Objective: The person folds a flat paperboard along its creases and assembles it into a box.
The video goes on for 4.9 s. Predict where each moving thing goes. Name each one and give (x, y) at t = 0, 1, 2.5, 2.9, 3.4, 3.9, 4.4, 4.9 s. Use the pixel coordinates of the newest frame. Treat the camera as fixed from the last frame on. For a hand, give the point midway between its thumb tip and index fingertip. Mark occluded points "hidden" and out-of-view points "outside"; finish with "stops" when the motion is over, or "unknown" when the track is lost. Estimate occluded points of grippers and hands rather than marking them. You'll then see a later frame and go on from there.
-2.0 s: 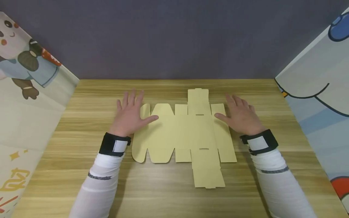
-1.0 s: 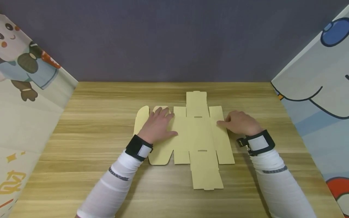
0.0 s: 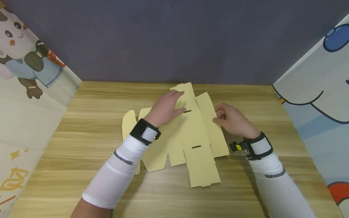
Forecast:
yellow paperboard box: (180, 132) (181, 133) (180, 128) (180, 127) (182, 126) (189, 128) stops
left hand: (186, 101) (203, 102) (168, 104) (169, 105) (173, 109) (177, 112) (178, 116) (177, 117)
right hand: (216, 115) (212, 113) (216, 110) (216, 109) (217, 104) (209, 96) (196, 100) (194, 108)

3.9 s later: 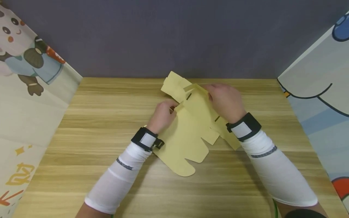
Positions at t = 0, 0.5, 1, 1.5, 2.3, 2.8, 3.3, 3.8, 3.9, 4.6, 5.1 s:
yellow paperboard box: (190, 124) (192, 124) (192, 125) (192, 124) (192, 124) (193, 125) (194, 126) (194, 127) (194, 127) (189, 129) (183, 132)
left hand: (178, 108) (179, 112) (178, 113) (166, 108) (164, 107) (169, 110) (179, 119) (180, 112) (181, 112) (180, 111) (176, 105)
right hand: (210, 91) (196, 96) (195, 104) (195, 105) (195, 104) (195, 104) (195, 105) (195, 105) (194, 106) (191, 110) (187, 112)

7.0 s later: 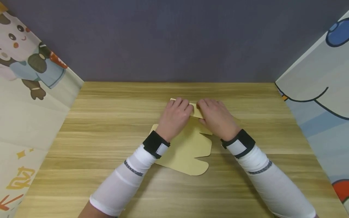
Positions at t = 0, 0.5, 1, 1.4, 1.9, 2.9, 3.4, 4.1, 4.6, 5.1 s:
yellow paperboard box: (188, 132) (188, 124) (188, 108) (197, 108) (199, 110) (197, 113) (197, 113) (196, 116) (202, 114) (200, 116)
left hand: (189, 110) (175, 98) (164, 87) (170, 94) (175, 103) stops
right hand: (201, 113) (199, 114) (206, 107) (211, 88) (206, 87) (197, 99) (191, 89) (187, 93) (181, 100) (180, 96)

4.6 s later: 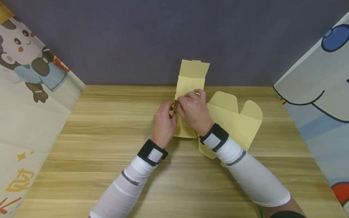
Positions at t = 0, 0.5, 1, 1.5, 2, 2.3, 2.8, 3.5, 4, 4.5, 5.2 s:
right hand: (181, 103) (180, 99) (204, 63) (200, 73) (197, 85) (195, 94) (192, 103) (191, 101) (192, 95) (195, 95) (198, 93)

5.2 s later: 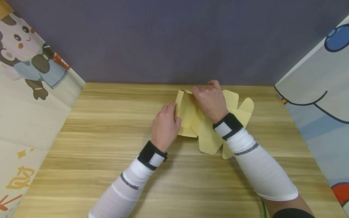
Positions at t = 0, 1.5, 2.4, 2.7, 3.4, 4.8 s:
yellow paperboard box: (203, 120) (192, 97) (187, 100) (186, 106) (185, 113) (185, 114)
left hand: (177, 110) (161, 99) (165, 109) (168, 112) (167, 120) (161, 107)
right hand: (199, 92) (198, 119) (203, 112) (205, 115) (203, 118) (203, 119)

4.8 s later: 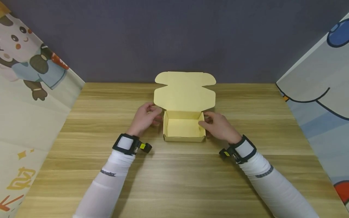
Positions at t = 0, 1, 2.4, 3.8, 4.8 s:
left hand: (160, 106) (160, 96) (168, 98) (166, 107) (165, 104)
right hand: (203, 118) (213, 96) (206, 95) (208, 105) (210, 104)

